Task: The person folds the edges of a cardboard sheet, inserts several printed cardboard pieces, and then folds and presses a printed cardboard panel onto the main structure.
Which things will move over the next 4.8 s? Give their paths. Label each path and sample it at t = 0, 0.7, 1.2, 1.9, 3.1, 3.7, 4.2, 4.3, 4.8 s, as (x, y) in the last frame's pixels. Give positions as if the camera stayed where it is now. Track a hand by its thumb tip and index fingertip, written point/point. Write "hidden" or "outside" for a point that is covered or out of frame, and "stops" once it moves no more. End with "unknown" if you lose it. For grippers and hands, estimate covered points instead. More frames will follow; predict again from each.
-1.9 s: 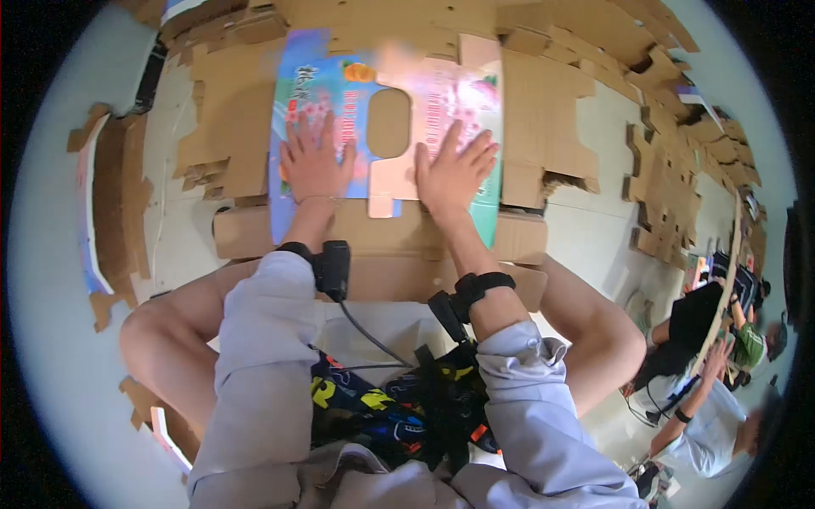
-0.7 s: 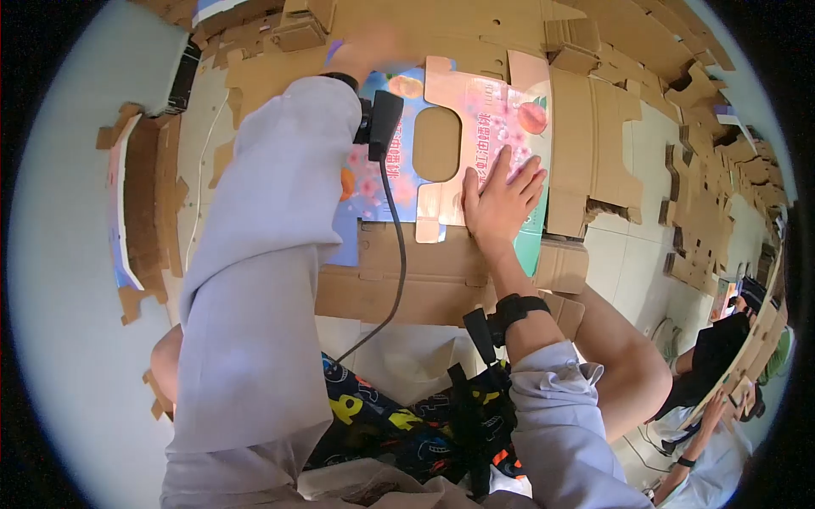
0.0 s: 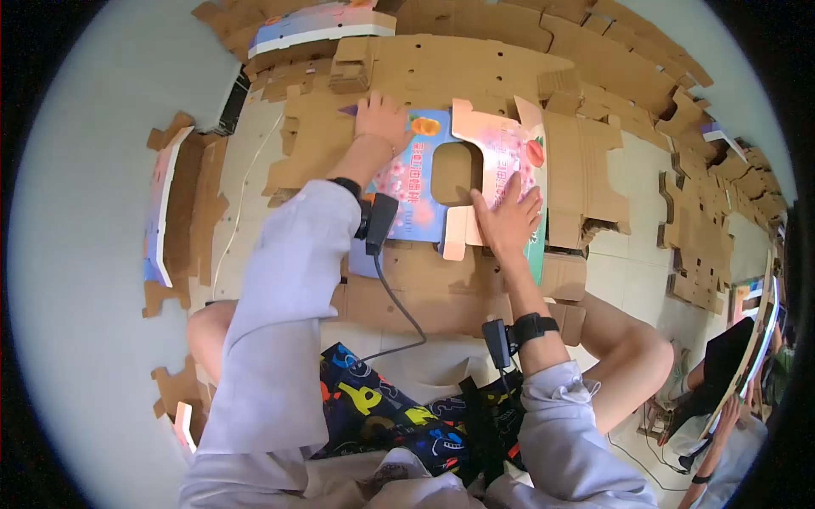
die-cut cardboard box blank with blue and pink print: (452, 204) (449, 241) (438, 244) (438, 239) (434, 234) (442, 239) (438, 244) (440, 245) (448, 228)
left hand: (411, 135)/(401, 110) (348, 177)/(332, 184) (299, 140)/(294, 133) (336, 131)/(342, 120) (366, 65)/(364, 60) unknown
right hand: (477, 197)/(522, 176) (638, 265)/(656, 243) (525, 139)/(535, 114) (507, 95)/(505, 91) (483, 167)/(502, 137) (482, 167)/(497, 138) (510, 203)/(518, 163) (533, 246)/(544, 215) (447, 371)/(464, 363)

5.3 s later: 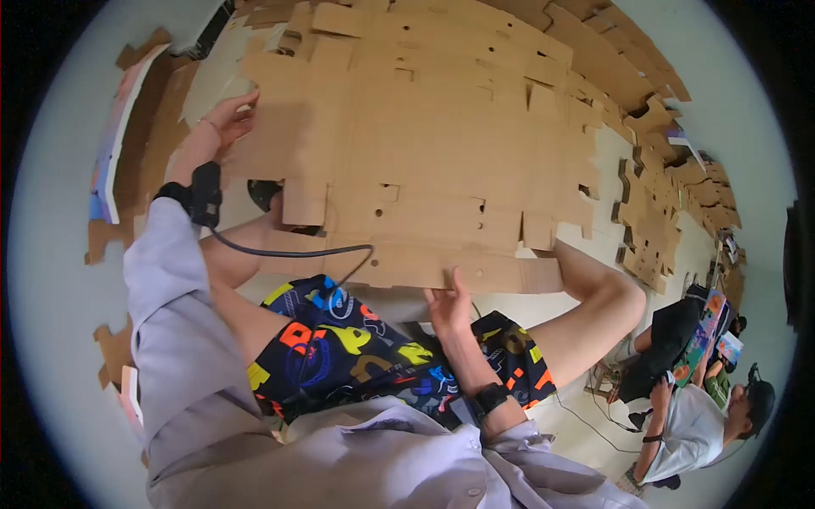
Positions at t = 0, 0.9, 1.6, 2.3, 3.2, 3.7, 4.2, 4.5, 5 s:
die-cut cardboard box blank with blue and pink print: (439, 146) (730, 170) (627, 217) stops
die-cut cardboard box blank with blue and pink print: (485, 36) (485, 36) (451, 104) stops
left hand: (257, 89)/(257, 96) (664, 94)/(663, 86) (341, 119)/(339, 101) (339, 164)/(342, 140) (326, 174)/(315, 155) (378, 192)/(384, 151) (371, 214)/(403, 167) (364, 203)/(403, 168) (365, 200)/(403, 167)

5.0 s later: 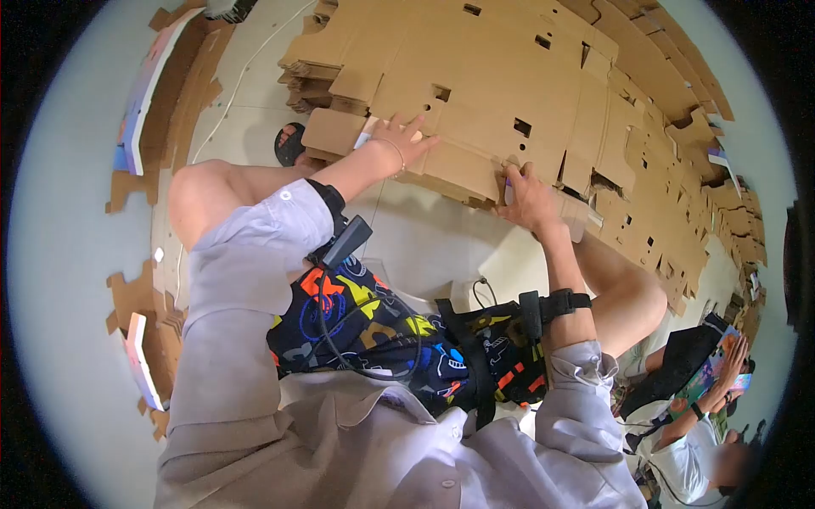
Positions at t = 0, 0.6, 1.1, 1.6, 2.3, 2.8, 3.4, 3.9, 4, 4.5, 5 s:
die-cut cardboard box blank with blue and pink print: (492, 84) (491, 82) (491, 82) (484, 80) (484, 78) (495, 66) (541, 104) (497, 109) (487, 110) (478, 95) (474, 92)
left hand: (395, 166)/(437, 138) (435, 133)/(421, 113) (445, 86)/(431, 79) (444, 133)/(448, 94) (445, 146)/(446, 91) (435, 133)/(441, 82) (415, 146)/(440, 111) (413, 160)/(430, 146) (405, 166)/(420, 151) (371, 132)/(355, 105) (365, 125)/(330, 104)
right hand: (503, 208)/(510, 172) (516, 155)/(530, 157) (517, 118)/(528, 120) (519, 122)/(528, 125) (554, 160)/(557, 167) (575, 142)/(577, 144) (579, 203)/(585, 203) (563, 205)/(553, 200) (548, 202)/(539, 199) (534, 190)/(521, 190) (529, 188)/(515, 192)

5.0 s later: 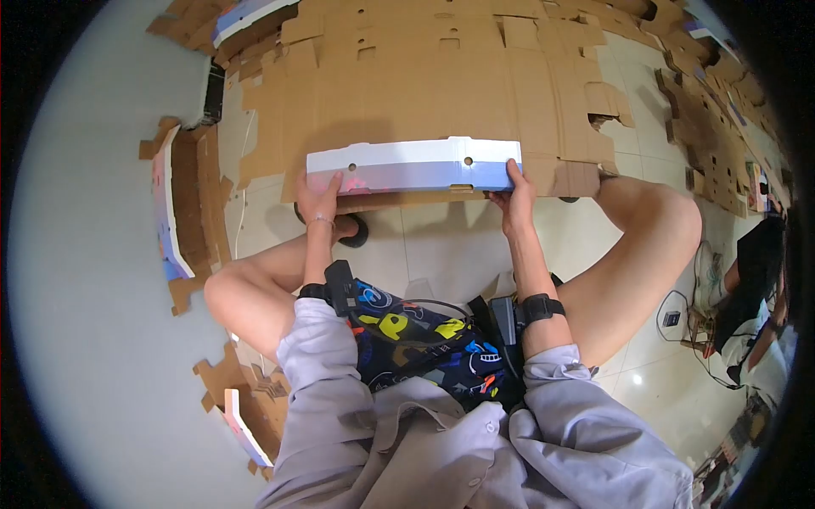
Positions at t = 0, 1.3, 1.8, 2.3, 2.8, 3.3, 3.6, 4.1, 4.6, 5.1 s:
left hand: (341, 175)/(308, 170) (377, 203)/(336, 185) (415, 161)/(385, 133) (429, 161)/(401, 130) unknown
right hand: (511, 160)/(503, 169) (443, 137)/(456, 110) (442, 137)/(454, 112) (445, 144)/(455, 115) (463, 166)/(480, 140) (464, 166)/(481, 141) (463, 165)/(481, 140) (481, 152)/(485, 146) (452, 199)/(450, 210) (439, 192)/(426, 206)

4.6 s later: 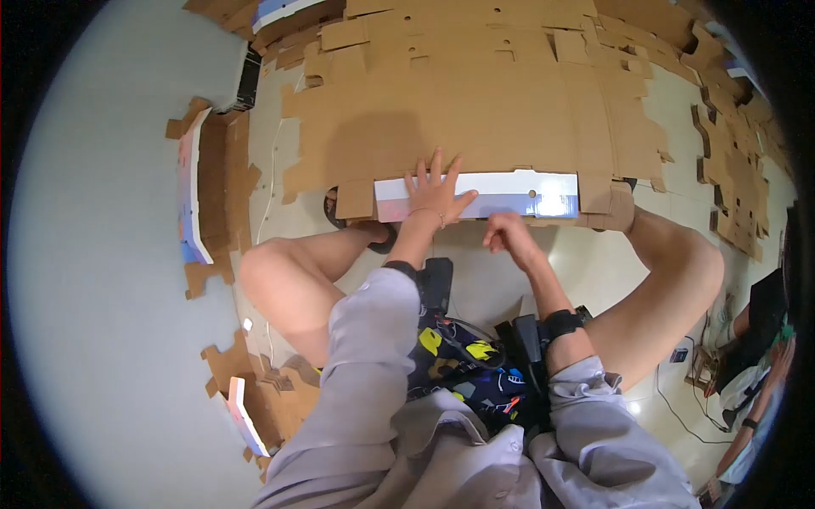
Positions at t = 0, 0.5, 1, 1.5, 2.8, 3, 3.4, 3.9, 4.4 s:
die-cut cardboard box blank with blue and pink print: (469, 112) (476, 123) (467, 124) (464, 125) (684, 109) (664, 99) (664, 99) (664, 99) (677, 111)
left hand: (475, 196)/(457, 160) (470, 230)/(456, 200) (475, 246)/(463, 222) (471, 247)/(466, 221) (385, 180)/(386, 147) (394, 178)/(398, 146) (386, 186)/(388, 149) (394, 186)/(396, 154) (405, 185)/(408, 154)
right hand: (493, 222)/(490, 232) (483, 214)/(465, 224) (472, 222)/(455, 223) (475, 227)/(472, 224) (718, 99)/(717, 95) (631, 123)/(635, 114) (574, 145)/(583, 129) (699, 198)/(669, 167) (671, 180)/(648, 171)

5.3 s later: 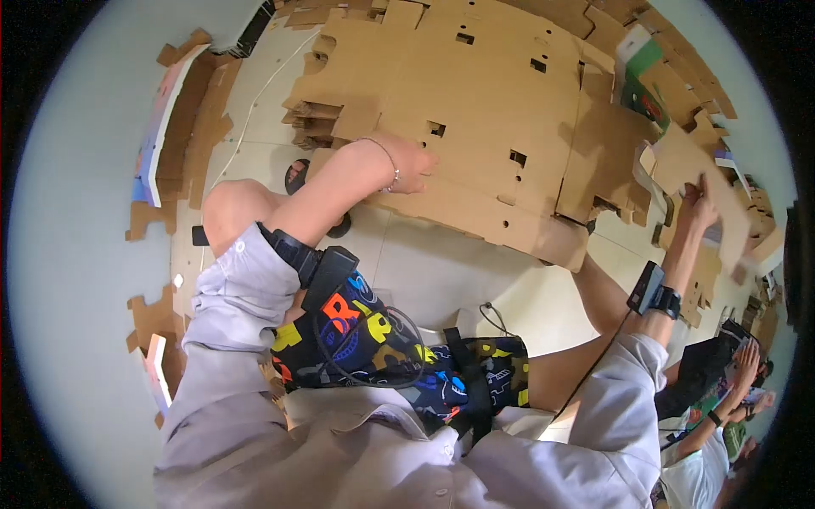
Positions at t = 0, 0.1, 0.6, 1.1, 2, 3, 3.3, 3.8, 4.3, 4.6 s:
die-cut cardboard box blank with blue and pink print: (688, 172) (712, 164) (770, 187) (644, 208) stops
left hand: (419, 188)/(431, 165) (425, 190)/(435, 165) (419, 194)/(427, 167) (425, 195)/(429, 173) (403, 205)/(413, 182) (410, 198)/(419, 169) (408, 194)/(418, 164) (403, 194)/(415, 165) (406, 195)/(419, 169) (407, 196)/(420, 170)
right hand: (703, 174)/(703, 171) (723, 157)/(725, 151) unknown

